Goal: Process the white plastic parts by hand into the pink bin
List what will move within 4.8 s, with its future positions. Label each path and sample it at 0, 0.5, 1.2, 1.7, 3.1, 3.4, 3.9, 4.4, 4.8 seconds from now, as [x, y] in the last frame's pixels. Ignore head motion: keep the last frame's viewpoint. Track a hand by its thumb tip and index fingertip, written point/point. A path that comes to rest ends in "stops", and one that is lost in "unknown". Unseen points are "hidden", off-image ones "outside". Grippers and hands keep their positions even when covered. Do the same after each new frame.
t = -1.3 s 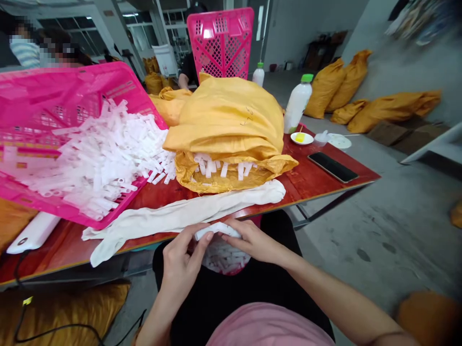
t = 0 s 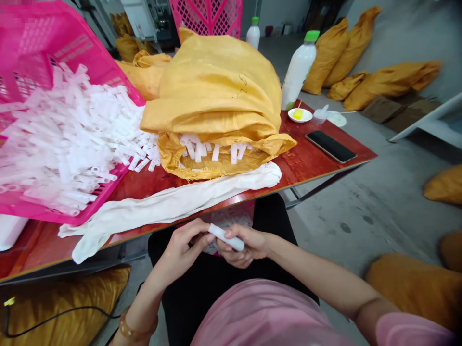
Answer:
flat white plastic insert: [218, 233] [215, 239] [221, 223] hidden hidden hidden hidden hidden hidden
white plastic sleeve: [231, 239] [224, 249] [227, 225] hidden hidden hidden hidden hidden hidden
flat white plastic insert: hidden hidden hidden [147, 178] [209, 225] [218, 229] hidden hidden hidden
flat white plastic insert: hidden hidden hidden hidden hidden hidden hidden [143, 179] [168, 203]
left hand: [212, 236]/[215, 236] [215, 242]/[219, 244] [153, 167]/[157, 167] [151, 178]/[148, 183] [206, 226]/[207, 239] [212, 232]/[217, 248] [141, 166]/[142, 164] [146, 179]/[142, 181] [174, 201]/[169, 199]
right hand: [222, 238]/[229, 248] [218, 245]/[224, 247] [232, 236]/[225, 225] [227, 151]/[235, 154] [221, 232]/[212, 222] [219, 237]/[211, 232] [228, 240]/[221, 227] [216, 153]/[210, 157] [224, 204]/[227, 197]

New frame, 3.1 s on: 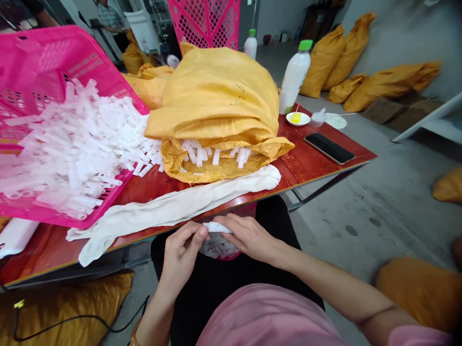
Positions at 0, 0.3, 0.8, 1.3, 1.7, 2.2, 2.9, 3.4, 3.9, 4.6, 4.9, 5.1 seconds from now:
flat white plastic insert: [209, 227] [218, 231] hidden hidden hidden hidden hidden hidden hidden hidden hidden hidden
flat white plastic insert: hidden hidden hidden [146, 183] [170, 206] [196, 226] [206, 225] [213, 227] [207, 226] [217, 246] [221, 240] [224, 232]
white plastic sleeve: hidden hidden hidden hidden [220, 205] [225, 226] [221, 227] [224, 230] [215, 228] [229, 258] [227, 242] [228, 234]
left hand: [206, 228]/[208, 241] [212, 233]/[217, 250] [145, 171]/[145, 169] [149, 183]/[145, 186] [175, 204]/[171, 202] [200, 227]/[204, 220] [201, 224]/[201, 231] [212, 235]/[215, 235] [211, 233]/[212, 229] [215, 250]/[217, 254] [224, 259]/[227, 248] [189, 212]/[193, 207]
right hand: [221, 234]/[212, 224] [219, 239]/[211, 234] [229, 242]/[222, 229] [216, 158]/[210, 162] [224, 206]/[226, 199] [221, 234]/[212, 222] [215, 234]/[208, 227] [220, 231]/[215, 237] [218, 232]/[208, 219] [219, 244]/[220, 254] [219, 248]/[222, 254] [227, 241]/[223, 237]

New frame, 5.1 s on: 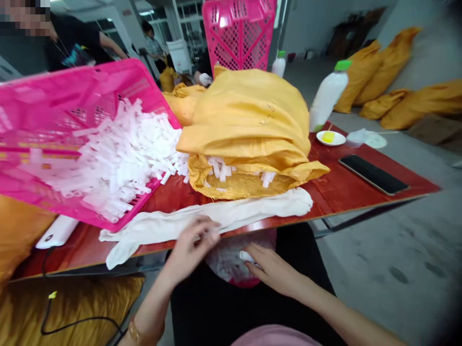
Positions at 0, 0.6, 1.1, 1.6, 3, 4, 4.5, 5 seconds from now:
flat white plastic insert: hidden [177, 190] [192, 217] [228, 250] hidden hidden hidden hidden
white plastic sleeve: hidden hidden [255, 215] [244, 250] hidden hidden hidden hidden
flat white plastic insert: hidden hidden hidden hidden [185, 190] [224, 233] [241, 251] [246, 260]
white plastic sleeve: hidden hidden hidden hidden hidden [255, 243] [252, 254] [257, 267]
left hand: [212, 230]/[215, 224] [181, 189]/[176, 194] [201, 217]/[194, 215] [237, 254]/[238, 244] [190, 190]/[187, 191] [224, 238]/[220, 227] [243, 256]/[243, 242] [246, 260]/[246, 275]
right hand: [247, 266]/[243, 261] [270, 180]/[262, 177] [249, 220]/[249, 218] [245, 255]/[241, 249] [271, 197]/[263, 196] [239, 254]/[242, 250] [244, 259]/[244, 257] [247, 275]/[245, 278]

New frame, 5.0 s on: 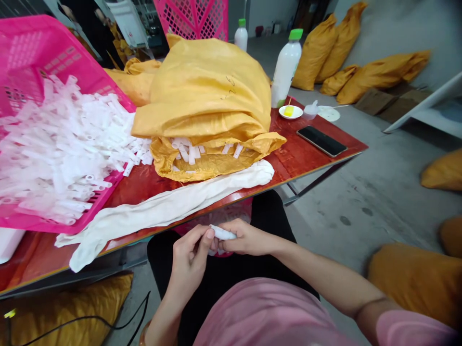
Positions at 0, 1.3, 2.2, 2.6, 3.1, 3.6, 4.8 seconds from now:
flat white plastic insert: hidden [141, 169] [170, 198] [192, 215] [199, 227] [200, 223] [211, 238]
white plastic sleeve: hidden hidden [212, 198] [208, 212] [211, 225] [210, 223] [224, 247]
left hand: [213, 230]/[215, 243] [150, 174]/[140, 165] [170, 200]/[169, 196] [193, 220]/[189, 215] [200, 227]/[202, 212] [197, 222]/[199, 237] [213, 245]/[214, 249]
right hand: [218, 244]/[217, 246] [238, 150]/[233, 152] [201, 205]/[205, 208] [200, 220]/[198, 217] [209, 228]/[206, 225] [216, 223]/[208, 217] [214, 239]/[217, 245]

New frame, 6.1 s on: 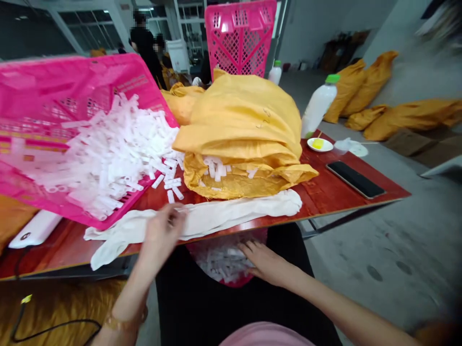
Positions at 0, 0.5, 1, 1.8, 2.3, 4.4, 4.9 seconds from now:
flat white plastic insert: [170, 196] [165, 208] [197, 226] [227, 244] [226, 247] hidden hidden
white plastic sleeve: hidden hidden [246, 202] [240, 250] [234, 248] hidden hidden
white plastic sleeve: hidden hidden hidden hidden hidden [239, 233] [239, 252]
left hand: [186, 215]/[185, 218] [173, 208]/[168, 205] [205, 224]/[202, 218] [221, 248]/[222, 245] [229, 249]/[231, 271] unknown
right hand: [245, 269]/[236, 253] [249, 177]/[243, 177] [237, 206]/[233, 199] [230, 260]/[232, 260] [237, 247]/[229, 238] [233, 241]/[230, 239] [228, 265]/[234, 262]

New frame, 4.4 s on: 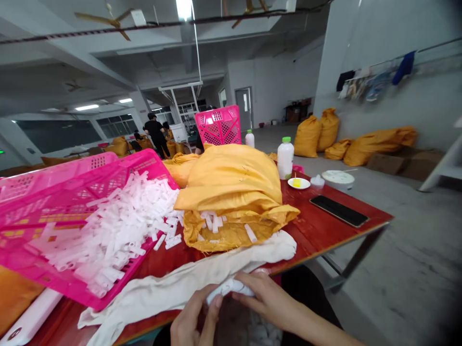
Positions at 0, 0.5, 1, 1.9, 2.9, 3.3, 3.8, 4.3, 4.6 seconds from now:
white plastic sleeve: [240, 287] [242, 313] [240, 308] hidden hidden hidden hidden hidden hidden
flat white plastic insert: hidden hidden hidden [175, 260] [216, 313] [226, 307] [229, 309] [230, 314] [235, 325]
white plastic sleeve: hidden hidden hidden hidden [243, 308] [243, 315] [241, 312] [241, 318] [250, 339]
right hand: [234, 298]/[233, 298] [233, 332]/[240, 328] [242, 300]/[234, 290] [244, 232]/[248, 231] [237, 316]/[233, 313] [232, 333]/[240, 335] [238, 319]/[233, 316] [239, 328]/[234, 326] [241, 334]/[248, 336]

